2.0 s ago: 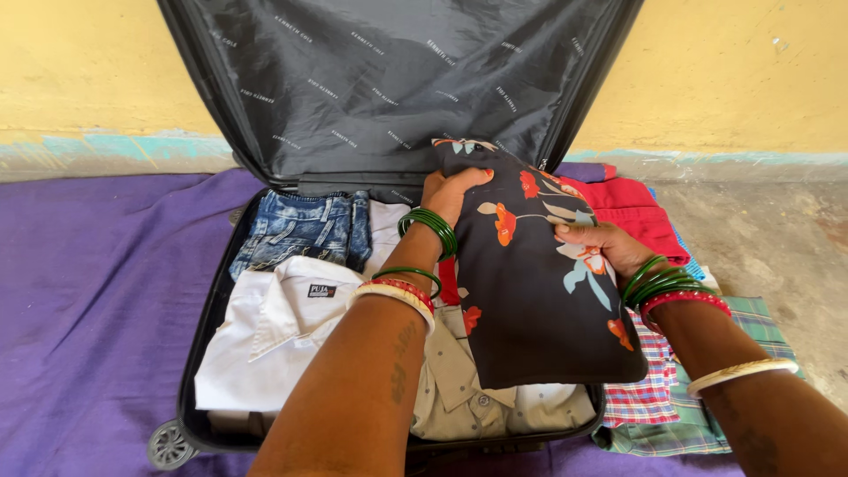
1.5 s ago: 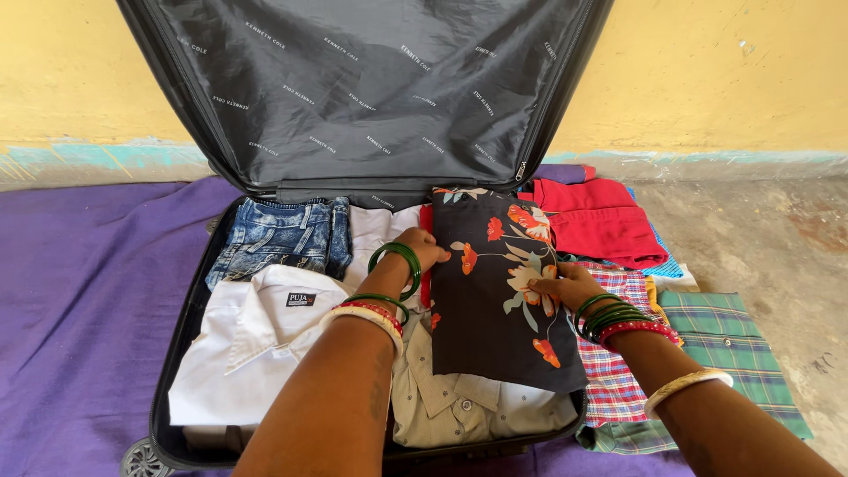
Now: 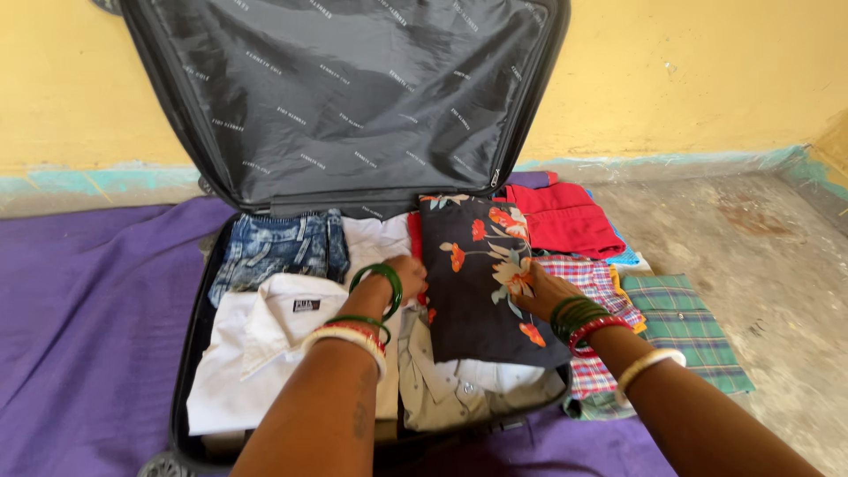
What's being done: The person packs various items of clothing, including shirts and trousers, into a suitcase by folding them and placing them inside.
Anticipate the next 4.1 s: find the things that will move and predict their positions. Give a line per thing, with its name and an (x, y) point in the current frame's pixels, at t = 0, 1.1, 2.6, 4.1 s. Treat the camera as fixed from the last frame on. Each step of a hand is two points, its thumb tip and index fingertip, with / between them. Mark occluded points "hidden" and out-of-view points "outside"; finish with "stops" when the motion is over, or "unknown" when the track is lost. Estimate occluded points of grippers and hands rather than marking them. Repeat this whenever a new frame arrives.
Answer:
black floral shirt: (482, 278) (484, 281) (470, 276) (444, 264)
left hand: (423, 286)/(423, 281) (437, 296)/(433, 262) (417, 232)/(428, 243) (355, 261)/(347, 237)
right hand: (514, 298)/(530, 266) (526, 302)/(544, 278) (478, 254)/(450, 253) (533, 263)/(529, 242)

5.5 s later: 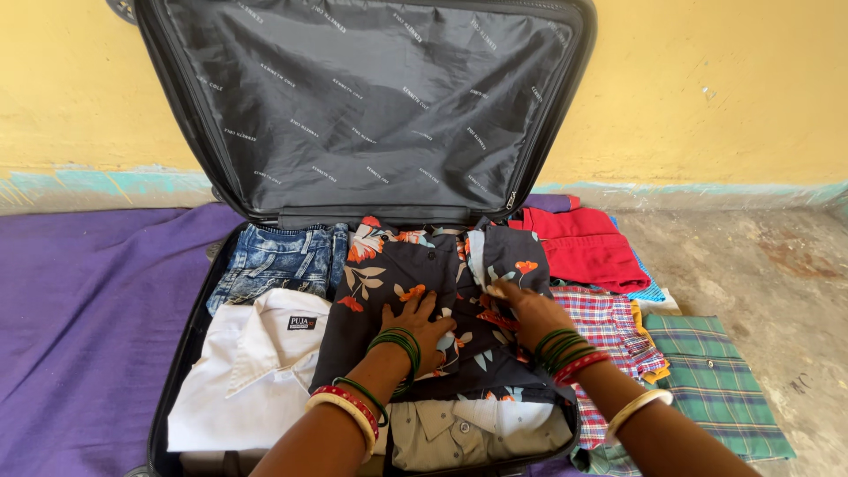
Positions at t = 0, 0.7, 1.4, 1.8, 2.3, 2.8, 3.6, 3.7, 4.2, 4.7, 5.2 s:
black floral shirt: (444, 305) (452, 306) (452, 304) (460, 304) (455, 307) (458, 310) (434, 303) (427, 302) (402, 300) stops
left hand: (439, 359)/(451, 327) (439, 359)/(450, 324) (438, 355)/(448, 319) (445, 367)/(452, 318) (447, 348)/(440, 317) (447, 330)/(434, 309) (320, 304)/(307, 301) (301, 299)/(286, 295) (228, 284)/(218, 278) (352, 315)/(346, 269) (353, 325)/(351, 286)
right hand: (521, 336)/(496, 284) (556, 306)/(563, 287) (579, 294)/(579, 280) (592, 298)/(577, 311) (562, 298)/(585, 271) (487, 349)/(487, 302) (490, 346)/(487, 302) (490, 344)/(487, 299) (490, 347)/(480, 301) (424, 343)/(414, 295) (467, 335)/(454, 297)

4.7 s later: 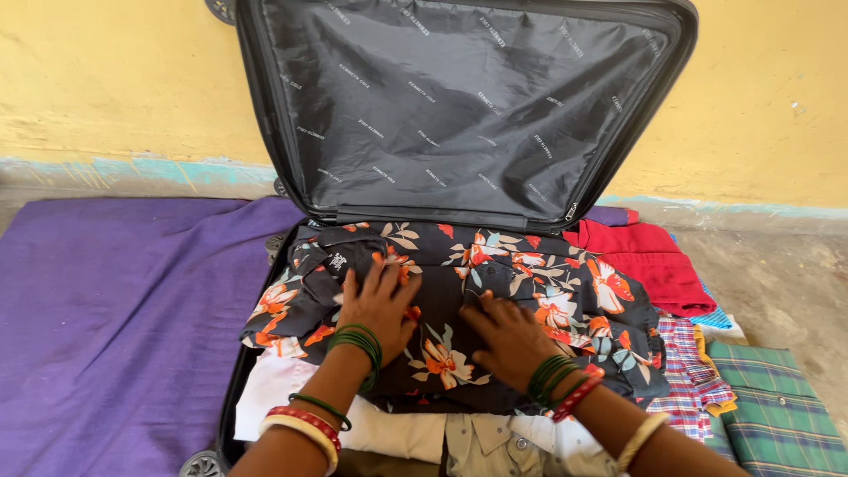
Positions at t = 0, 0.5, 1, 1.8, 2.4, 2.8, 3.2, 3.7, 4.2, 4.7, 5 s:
left hand: (409, 320)/(406, 273) (409, 329)/(408, 289) (444, 357)/(449, 297) (443, 354)/(448, 303) (497, 370)/(507, 317) (524, 354)/(529, 300) (512, 351)/(521, 309) (445, 338)/(449, 294) (437, 332)/(435, 291) (455, 330)/(455, 290) (444, 325)/(444, 285)
right hand: (479, 355)/(471, 304) (524, 351)/(512, 310) (499, 355)/(476, 316) (614, 332)/(642, 313) (630, 345)/(663, 327) (585, 332)/(591, 292) (576, 346)/(572, 308) (553, 331)/(553, 290) (566, 342)/(566, 301) (497, 349)/(489, 310) (529, 331)/(529, 290)

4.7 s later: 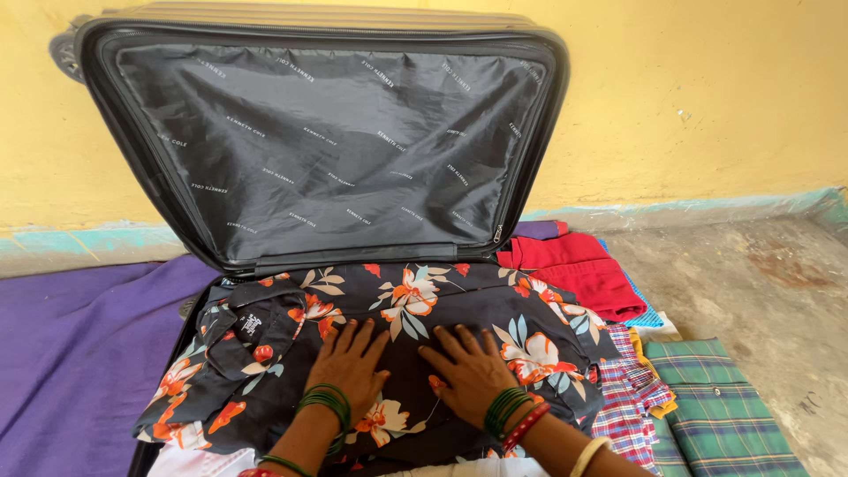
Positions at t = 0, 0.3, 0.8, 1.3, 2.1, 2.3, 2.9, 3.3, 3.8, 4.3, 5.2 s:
black floral shirt: (384, 360) (382, 360) (377, 358) (370, 353) (372, 342) (367, 340) (372, 343) (370, 344) (366, 354) (367, 351) (358, 354)
left hand: (388, 374)/(385, 331) (376, 371)/(372, 327) (430, 352)/(430, 297) (438, 358)/(444, 315) (499, 369)/(509, 323) (527, 378)/(527, 323) (539, 402)/(544, 338) (539, 404)/(542, 340) (539, 405)/(543, 341) (540, 399)/(545, 336) (442, 294)/(440, 298)
right hand: (433, 387)/(421, 347) (465, 361)/(460, 319) (484, 331)/(489, 288) (509, 340)/(502, 300) (550, 338)/(540, 318) (584, 339)/(585, 329) (563, 339)/(584, 348) (569, 333)/(574, 358) (560, 339)/(558, 356) (563, 325)/(566, 327) (492, 294)/(501, 273)

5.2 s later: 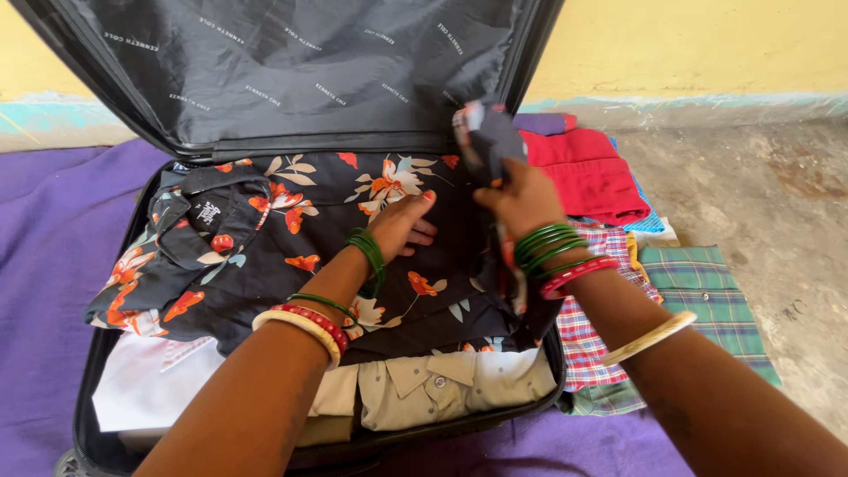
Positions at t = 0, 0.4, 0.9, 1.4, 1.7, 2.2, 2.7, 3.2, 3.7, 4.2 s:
black floral shirt: (331, 254) (326, 255) (327, 257) (336, 258) (335, 259) (336, 256) (420, 220) (453, 238) (433, 244) (427, 248)
left hand: (426, 194)/(426, 201) (398, 209)/(402, 213) (397, 237)/(383, 212) (350, 211)/(346, 201) (278, 224)/(247, 175) (239, 223)/(225, 205) (135, 122)/(126, 113) (179, 148)/(181, 138) (294, 184)/(287, 148) (371, 309)/(401, 272)
right hand: (483, 197)/(495, 174) (463, 195)/(455, 191) (508, 220)/(502, 225) (485, 220)/(502, 221) (472, 216)/(482, 215) (477, 213)/(490, 205) (630, 158)/(632, 140) (662, 222)/(670, 205) (566, 219)/(579, 183) (428, 333)/(420, 272)

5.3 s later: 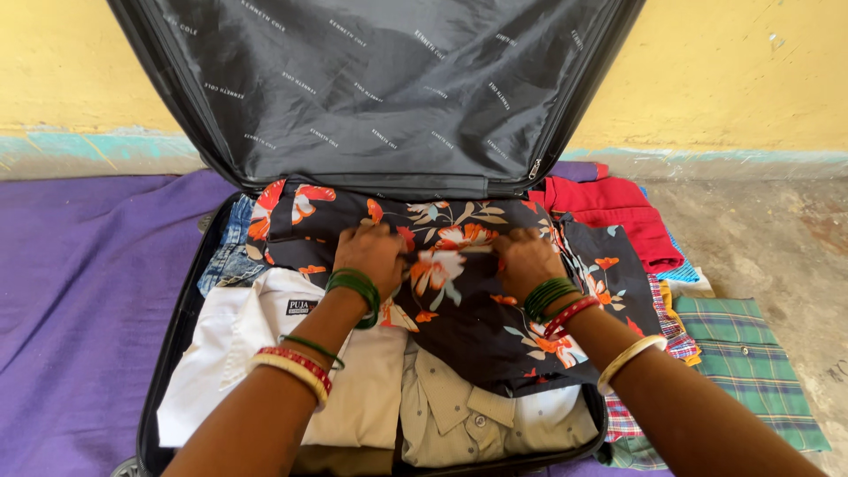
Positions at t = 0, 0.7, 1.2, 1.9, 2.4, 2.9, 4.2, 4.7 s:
left hand: (401, 260)/(400, 253) (386, 271)/(385, 241) (409, 271)/(404, 229) (428, 284)/(416, 255) (520, 348)/(524, 297) (481, 326)/(491, 285) (531, 326)/(531, 281) (531, 327)/(532, 282)
right hand: (503, 267)/(498, 246) (460, 293)/(455, 250) (505, 298)/(509, 247) (501, 352)/(479, 309) (549, 345)/(532, 310) (540, 344)/(527, 303) (622, 330)/(642, 302) (636, 320)/(640, 327)

